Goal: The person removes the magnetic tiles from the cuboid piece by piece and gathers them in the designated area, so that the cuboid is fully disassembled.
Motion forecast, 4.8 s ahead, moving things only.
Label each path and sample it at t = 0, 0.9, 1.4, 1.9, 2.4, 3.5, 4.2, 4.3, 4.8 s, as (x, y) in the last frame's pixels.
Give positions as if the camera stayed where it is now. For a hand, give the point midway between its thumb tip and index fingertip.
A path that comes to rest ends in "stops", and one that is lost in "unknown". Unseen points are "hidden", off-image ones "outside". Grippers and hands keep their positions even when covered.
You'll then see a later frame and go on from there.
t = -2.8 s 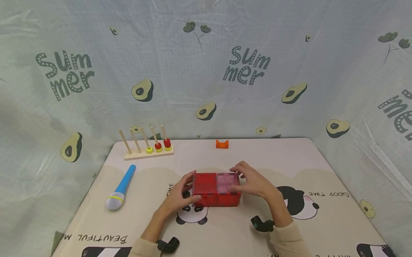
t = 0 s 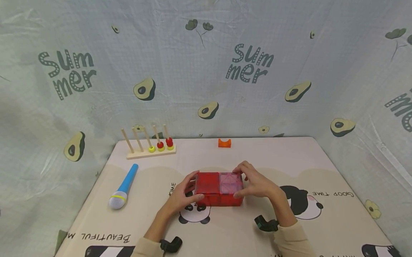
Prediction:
pink square magnetic tile: (231, 183) (231, 181) (229, 179) (229, 176) (231, 165) (252, 146) (254, 149) stops
right hand: (230, 184) (231, 181) (230, 175) (233, 176) (236, 166) (255, 147) (258, 150) stops

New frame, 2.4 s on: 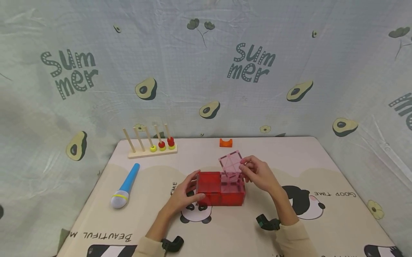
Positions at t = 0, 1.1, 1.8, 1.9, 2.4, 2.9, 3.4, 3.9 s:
pink square magnetic tile: (232, 164) (254, 146) (256, 149) stops
right hand: (238, 166) (257, 146) (259, 149) (260, 150) (259, 152) (259, 152) (258, 148) (254, 146)

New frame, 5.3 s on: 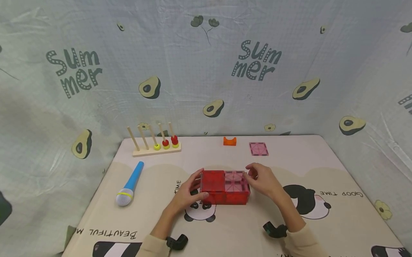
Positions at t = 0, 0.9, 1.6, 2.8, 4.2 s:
pink square magnetic tile: (247, 186) (248, 185) (248, 185) (254, 188) (258, 182)
right hand: (243, 173) (241, 180) (242, 180) (254, 182) (261, 181)

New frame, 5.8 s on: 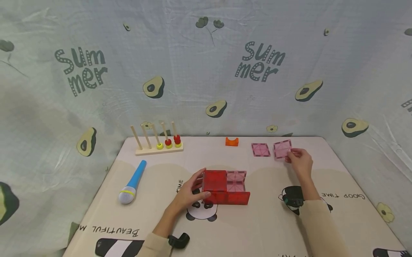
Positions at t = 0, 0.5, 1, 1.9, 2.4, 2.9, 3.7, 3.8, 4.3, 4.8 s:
right hand: (288, 150) (288, 150) (286, 152) (285, 153) (288, 151) (286, 144) (277, 147) (274, 149) (264, 160) (251, 176)

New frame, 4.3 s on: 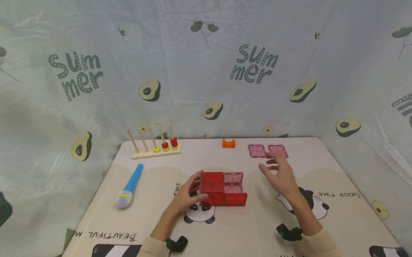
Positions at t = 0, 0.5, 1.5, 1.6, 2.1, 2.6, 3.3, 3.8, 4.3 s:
red square magnetic tile: (235, 200) (235, 200) (236, 200) (236, 200) (236, 200) (236, 202) (238, 200) (242, 195) (252, 184)
right hand: (260, 160) (248, 177) (238, 201) (239, 201) (238, 201) (238, 204) (242, 203) (247, 195) (258, 186)

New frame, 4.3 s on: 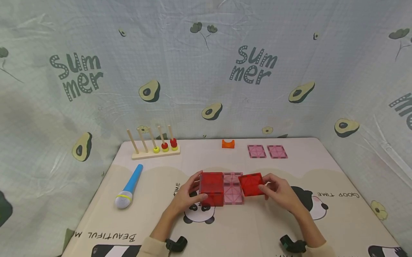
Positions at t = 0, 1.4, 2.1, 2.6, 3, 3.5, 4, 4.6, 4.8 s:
red square magnetic tile: (252, 184) (289, 151) (299, 147) (300, 151) stops
right hand: (257, 186) (293, 155) (305, 149) (306, 153) (303, 156) (301, 158) (305, 151) (303, 142) (299, 141)

